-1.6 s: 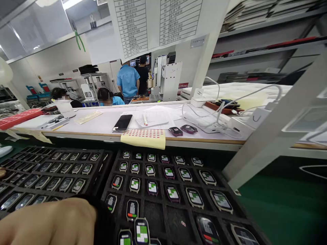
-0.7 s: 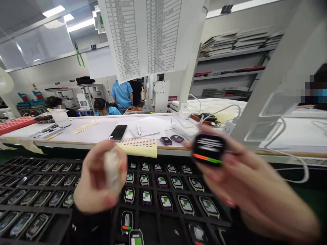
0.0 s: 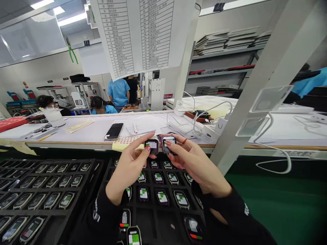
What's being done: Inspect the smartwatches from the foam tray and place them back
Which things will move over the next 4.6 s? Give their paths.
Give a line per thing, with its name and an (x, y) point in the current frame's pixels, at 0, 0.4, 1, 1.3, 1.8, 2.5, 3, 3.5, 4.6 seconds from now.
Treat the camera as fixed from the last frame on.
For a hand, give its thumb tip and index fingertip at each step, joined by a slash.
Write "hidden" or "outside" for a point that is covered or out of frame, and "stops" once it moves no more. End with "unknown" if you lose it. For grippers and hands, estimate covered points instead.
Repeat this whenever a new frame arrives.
silver smartwatch: (151, 146) (148, 143) (146, 143) (145, 143) (144, 143) (146, 144) (152, 152) hidden (170, 226)
purple smartwatch: (169, 144) (166, 144) (165, 143) (165, 143) (163, 143) (165, 142) (169, 140) (179, 139) (163, 147)
left hand: (152, 147)/(155, 133) (148, 147)/(150, 131) (151, 148)/(149, 131) (152, 148)/(148, 131) (150, 147)/(148, 131) (153, 148)/(150, 133) (158, 159)/(157, 140) (175, 234)/(178, 210) (166, 159)/(158, 133)
right hand: (164, 140)/(160, 138) (171, 135)/(158, 136) (169, 137)/(158, 136) (170, 137)/(158, 134) (164, 146)/(155, 134) (167, 144)/(158, 133) (170, 143)/(164, 132) (181, 143)/(173, 128) (167, 140)/(158, 137)

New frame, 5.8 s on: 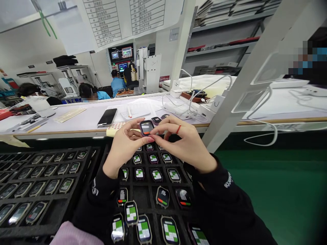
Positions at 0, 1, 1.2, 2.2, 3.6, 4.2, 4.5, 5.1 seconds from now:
purple smartwatch: (147, 127) (117, 119) (117, 118) (124, 119) (155, 131) stops
left hand: (154, 140)/(145, 120) (122, 127)/(116, 110) (124, 126)/(116, 111) (130, 127)/(123, 111) (161, 142)/(156, 121) stops
right hand: (153, 135)/(151, 135) (180, 113)/(190, 116) (180, 113)/(188, 115) (173, 118)/(176, 112) (160, 125)/(161, 126) (159, 126)/(160, 126) (159, 126)/(159, 127) (165, 118)/(158, 117)

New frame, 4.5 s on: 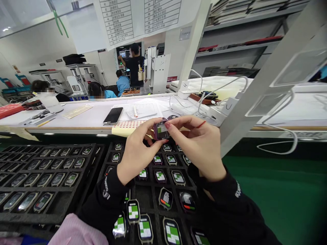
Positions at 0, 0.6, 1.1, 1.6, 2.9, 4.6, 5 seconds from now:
purple smartwatch: (162, 131) (162, 130) (162, 131) (164, 132) (143, 194) stops
left hand: (166, 141)/(164, 121) (167, 143)/(163, 119) (167, 141)/(166, 119) (168, 144)/(166, 122) (148, 203)/(147, 184) (113, 174)/(109, 161) (118, 181)/(116, 161)
right hand: (167, 126)/(167, 127) (175, 117)/(167, 116) (166, 140)/(157, 121) (170, 137)/(157, 123) (172, 203)/(165, 187) unknown

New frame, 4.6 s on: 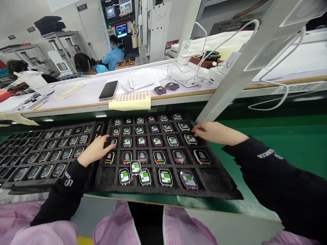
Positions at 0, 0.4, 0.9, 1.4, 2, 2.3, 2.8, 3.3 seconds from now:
silver smartwatch: (127, 142) (127, 142) (127, 142) (128, 142) (126, 143) (127, 134) (118, 85) (115, 76)
silver smartwatch: (191, 139) (189, 140) (190, 140) (189, 140) (190, 140) (191, 132) (161, 79) (160, 78)
left hand: (115, 144)/(109, 135) (120, 149)/(116, 135) (118, 150)/(117, 138) (127, 137)/(129, 139) (126, 136)/(126, 138) (126, 126)/(129, 129) (127, 95)/(121, 75) (116, 81)/(117, 71)

